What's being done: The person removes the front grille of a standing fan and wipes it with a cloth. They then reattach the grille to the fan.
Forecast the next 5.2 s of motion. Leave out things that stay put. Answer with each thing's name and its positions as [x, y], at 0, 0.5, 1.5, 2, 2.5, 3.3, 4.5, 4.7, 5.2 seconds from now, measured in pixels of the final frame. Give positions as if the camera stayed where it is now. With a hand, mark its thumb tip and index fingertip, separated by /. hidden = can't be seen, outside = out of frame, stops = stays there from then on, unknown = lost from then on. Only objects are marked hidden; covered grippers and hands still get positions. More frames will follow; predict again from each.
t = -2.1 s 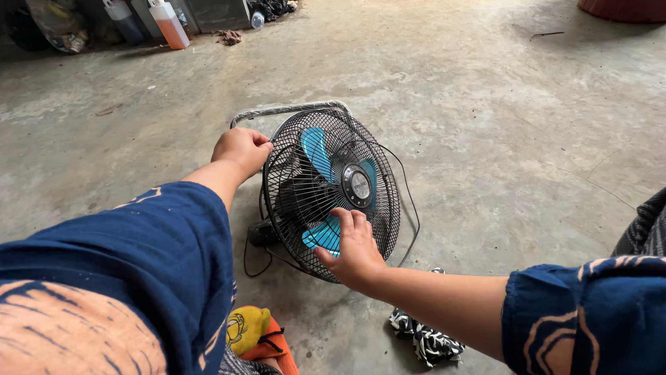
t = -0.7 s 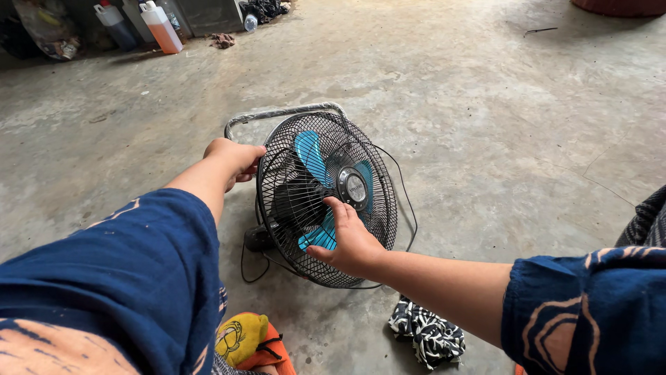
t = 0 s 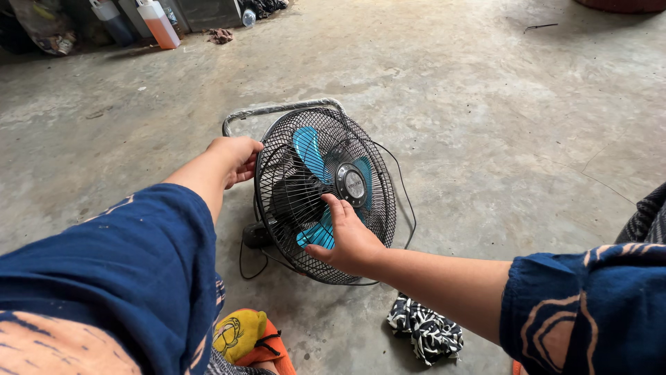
left hand: [261, 146]/[261, 148] [260, 154]/[257, 150] [257, 145]/[257, 153] [262, 144]/[247, 154] [262, 149]/[256, 155] [267, 157]/[265, 153] stops
right hand: [308, 253]/[327, 193] [312, 264]/[326, 191] [313, 266]/[326, 192] [312, 266]/[325, 192] [312, 258]/[326, 192] [258, 152]/[257, 140] [260, 145]/[256, 143] stops

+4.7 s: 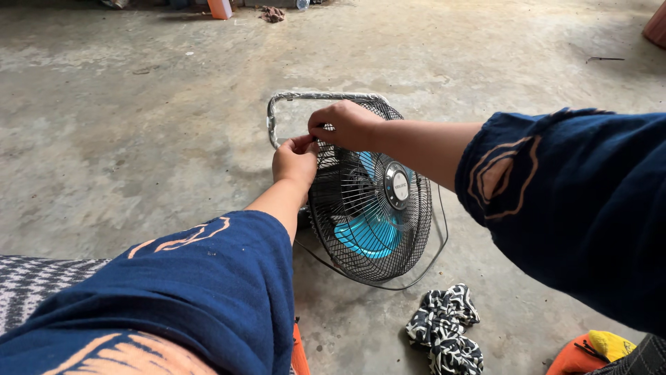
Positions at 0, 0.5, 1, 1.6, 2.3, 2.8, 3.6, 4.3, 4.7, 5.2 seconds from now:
black wire front fan grille: [381, 194] [382, 194] [380, 193] [374, 194] [376, 194] [377, 192] [376, 193] [376, 195] [372, 182] [362, 165]
black fan with blue blades: [354, 190] [355, 189] [353, 189] [348, 190] [352, 186] [352, 183] [352, 186] [351, 187] [352, 181] [350, 165]
left hand: [317, 142]/[313, 139] [318, 143]/[314, 141] [319, 145]/[314, 140] [311, 150]/[302, 149] [331, 253]/[328, 256] [331, 256]/[325, 255] [339, 263]/[325, 271] [335, 256]/[325, 272] [329, 236]/[323, 254] [318, 204]/[313, 223]
right hand: [315, 134]/[314, 131] [315, 133]/[315, 130] [315, 110]/[314, 111] [409, 191]/[419, 188] [377, 277]/[375, 282] [370, 280]/[368, 285] [362, 285]/[362, 290] [373, 282]/[370, 290] [420, 256]/[411, 256] [406, 247]/[403, 241]

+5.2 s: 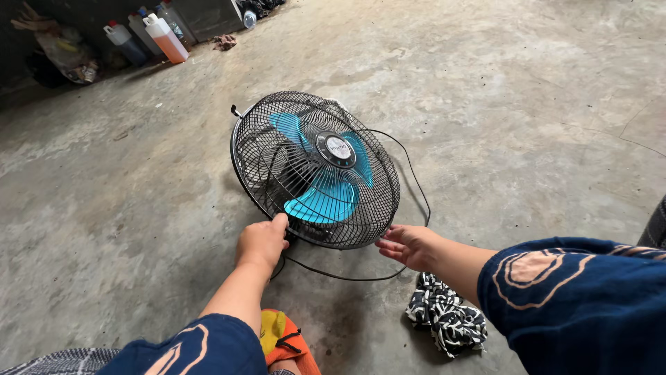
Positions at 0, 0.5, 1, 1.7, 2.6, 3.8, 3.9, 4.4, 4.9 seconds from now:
black wire front fan grille: [321, 168] [325, 161] [320, 170] [316, 176] [317, 181] stops
left hand: [281, 219]/[286, 237] [290, 209]/[297, 221] [285, 222]/[291, 233] [273, 238]/[276, 252] [274, 250]/[275, 262] [277, 251]/[278, 263] [278, 251]/[278, 263] [275, 249]/[281, 267] [250, 233]/[238, 230]
right hand: [389, 233]/[387, 227] [390, 225]/[386, 229] [387, 232]/[385, 236] [388, 234]/[386, 239] [381, 250]/[384, 246] [388, 235]/[386, 241] [388, 237]/[385, 242] [385, 248]/[387, 244] [383, 248]/[385, 245]

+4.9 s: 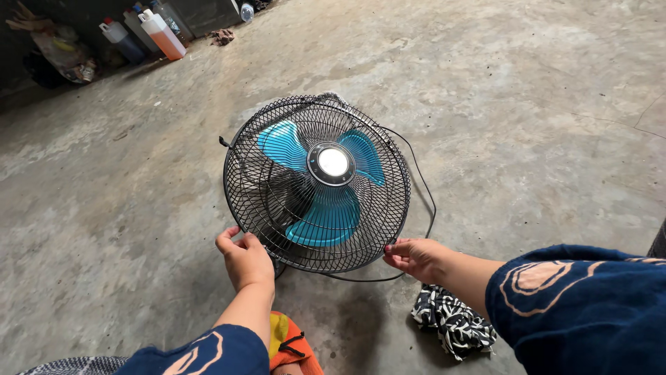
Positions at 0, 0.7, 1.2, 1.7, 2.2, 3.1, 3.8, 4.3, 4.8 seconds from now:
black wire front fan grille: [319, 181] [320, 181] [321, 182] [332, 183] [327, 192] [317, 196] [329, 197] [339, 185] [336, 196]
black fan with blue blades: [313, 182] [314, 182] [315, 183] [321, 189] [321, 188] [320, 191] [326, 191] [314, 180] [314, 190]
left hand: [249, 236]/[237, 232] [248, 235]/[231, 223] [241, 226]/[231, 209] [245, 211]/[226, 195] [291, 98]/[290, 100] [320, 101]/[302, 98] [273, 83]/[261, 85] [256, 158]/[249, 146] [247, 156]/[252, 143]
right hand: [387, 247]/[390, 244] [396, 239]/[393, 241] [397, 241]/[397, 245] [413, 152]/[406, 155] [393, 142]/[391, 152] [409, 156]/[395, 148] [416, 161]/[411, 154] [408, 163]/[402, 180] [403, 166]/[400, 188]

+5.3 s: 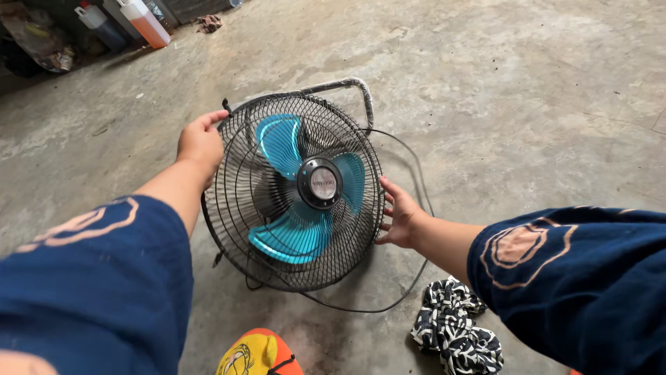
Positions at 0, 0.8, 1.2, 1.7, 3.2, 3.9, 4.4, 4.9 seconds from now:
black wire front fan grille: [299, 191] [302, 196] [305, 198] [309, 198] [389, 232] [416, 110] [425, 126] [380, 144]
black fan with blue blades: [293, 187] [291, 195] [293, 198] [273, 211] outside stops
left hand: [212, 129]/[228, 117] [211, 168]/[213, 174] [198, 172]/[211, 167] [218, 158]/[215, 164] [305, 144]/[294, 190] [574, 269]/[443, 236] [205, 115]/[202, 116] [143, 9]/[161, 3]
right hand: [382, 177]/[382, 194] [388, 181]/[386, 197] [368, 148]/[370, 160] [330, 104]/[335, 113] [524, 88]/[501, 126] [628, 12]/[583, 33] outside outside

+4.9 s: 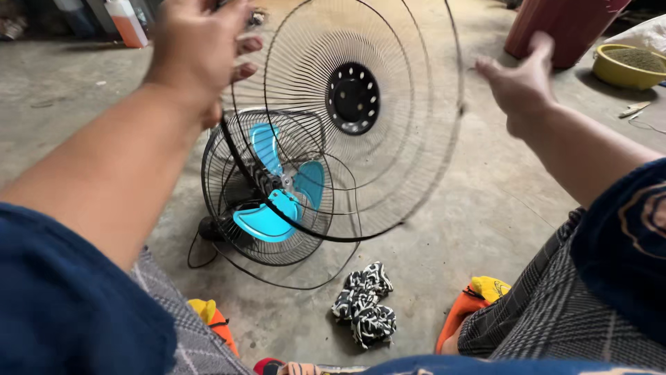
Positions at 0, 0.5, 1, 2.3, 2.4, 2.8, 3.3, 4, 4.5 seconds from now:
black wire front fan grille: [343, 109] [337, 193] [337, 214] [349, 201] [349, 203] [336, 217] [317, 240] [313, 241] [310, 238]
left hand: [242, 4]/[247, 4] [343, 96]/[347, 76] [353, 125]/[358, 107] [353, 120]/[364, 104] [353, 118]/[362, 104] [343, 127]/[364, 116] [344, 177]/[380, 173] [344, 177]/[379, 169] [330, 169]/[356, 158]
right hand: [482, 62]/[528, 39] [368, 96]/[383, 69] [377, 123]/[388, 105] [371, 114]/[370, 94] [373, 110]/[373, 92] [372, 116]/[371, 106] [382, 176]/[386, 175] [381, 179]/[385, 180] [381, 169]/[376, 145]

